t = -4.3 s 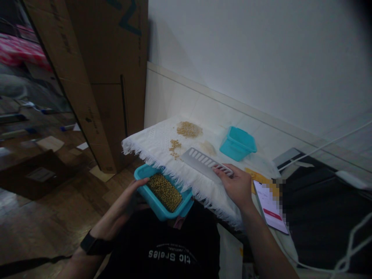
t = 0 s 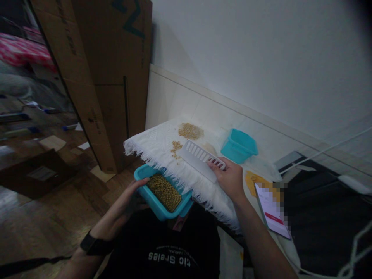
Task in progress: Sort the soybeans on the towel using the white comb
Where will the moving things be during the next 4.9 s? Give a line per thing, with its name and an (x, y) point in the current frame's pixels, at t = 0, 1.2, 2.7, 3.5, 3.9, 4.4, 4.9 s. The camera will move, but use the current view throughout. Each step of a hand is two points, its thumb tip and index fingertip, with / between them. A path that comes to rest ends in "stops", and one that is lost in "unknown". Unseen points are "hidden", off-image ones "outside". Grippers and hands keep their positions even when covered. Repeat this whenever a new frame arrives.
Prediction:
white plastic comb: (200, 160) (192, 159) (194, 157) (192, 157) (190, 158) (188, 158) (185, 158)
teal tub containing soybeans: (163, 193) (162, 192) (157, 189) stops
left hand: (149, 178)/(148, 178) (148, 179)/(149, 180) (144, 176)/(142, 177) stops
right hand: (209, 162)/(208, 163) (200, 162)/(199, 163) (201, 158)/(201, 161) (198, 158)/(199, 161) (198, 158)/(198, 162) (196, 158)/(196, 162) (193, 159)/(193, 163)

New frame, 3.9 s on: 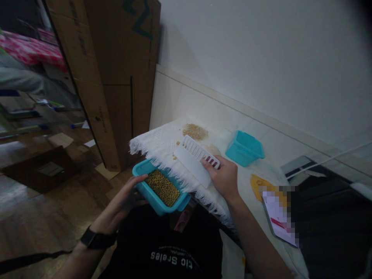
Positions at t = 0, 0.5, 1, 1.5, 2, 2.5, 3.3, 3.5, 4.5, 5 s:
white plastic comb: (196, 159) (193, 159) (191, 160) (188, 159) (185, 159) (194, 152) (193, 151) (190, 152) (186, 152) (188, 159)
right hand: (203, 160)/(203, 164) (201, 159)/(201, 164) (199, 160)/(198, 165) (196, 159)/(196, 162) (193, 161)/(191, 162) (200, 155)/(199, 159) (199, 150)/(199, 155) (197, 150)/(198, 156) (193, 150)/(193, 155) (195, 156)/(195, 163)

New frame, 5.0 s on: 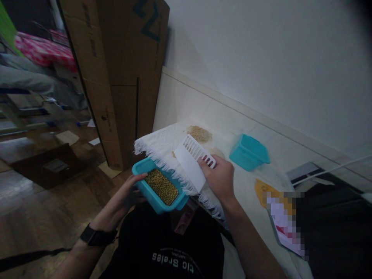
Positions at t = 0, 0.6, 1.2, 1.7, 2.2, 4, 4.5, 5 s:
white plastic comb: (194, 161) (188, 157) (189, 157) (188, 157) (202, 158) (238, 151) (218, 153) (211, 151)
teal tub containing soybeans: (160, 188) (156, 183) (153, 181) (155, 181) (155, 182) (162, 189) stops
left hand: (146, 176)/(147, 173) (144, 171)/(143, 173) (141, 167)/(141, 169) (141, 170)/(140, 168) (142, 171)/(143, 171) (150, 177)/(150, 176) stops
right hand: (201, 159)/(201, 165) (195, 156)/(195, 162) (194, 157)/(195, 162) (195, 156)/(195, 162) (208, 159)/(209, 166) (241, 153)/(245, 154) (224, 153)/(227, 155) (219, 152)/(220, 153)

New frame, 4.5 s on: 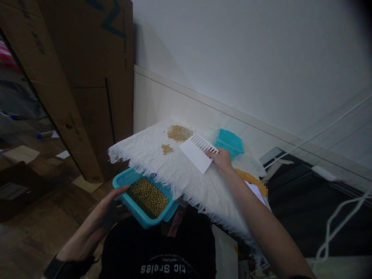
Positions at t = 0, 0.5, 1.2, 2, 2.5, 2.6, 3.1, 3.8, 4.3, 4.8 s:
white plastic comb: (198, 151) (191, 150) (205, 151) (178, 146) (177, 150) (176, 150) (183, 156) (187, 163) (186, 161) (184, 165)
right hand: (204, 150)/(207, 152) (199, 149)/(200, 151) (210, 150)/(210, 152) (183, 146)/(184, 149) (182, 151)/(181, 152) (181, 151)/(181, 153) (190, 158)/(190, 159) (195, 165)/(195, 166) (194, 164)/(193, 165) (192, 167)/(191, 167)

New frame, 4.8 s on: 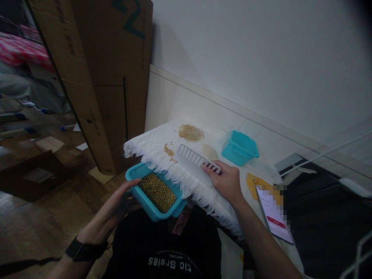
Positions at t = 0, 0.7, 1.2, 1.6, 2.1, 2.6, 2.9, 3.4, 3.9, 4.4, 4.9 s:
white plastic comb: (196, 164) (190, 164) (196, 158) (192, 159) (191, 160) (189, 161) (185, 160) (190, 157) (187, 158) (180, 156) (190, 152)
teal tub containing soybeans: (156, 193) (155, 192) (155, 192) (155, 192) (155, 192) (154, 191) (152, 190) (151, 189) (150, 189) stops
left hand: (143, 181)/(141, 181) (142, 179)/(140, 180) (141, 179)/(140, 180) (142, 179)/(140, 179) (141, 180)/(140, 179) (139, 179)/(138, 179) (138, 179)/(139, 177) (137, 178)/(136, 178) (137, 177)/(135, 178) stops
right hand: (204, 166)/(203, 167) (198, 168)/(196, 168) (204, 160)/(203, 160) (199, 160)/(199, 164) (199, 162)/(198, 164) (196, 161)/(196, 164) (193, 163)/(191, 164) (197, 158)/(196, 160) (194, 159)/(194, 162) (188, 158)/(187, 159) (196, 153)/(195, 154)

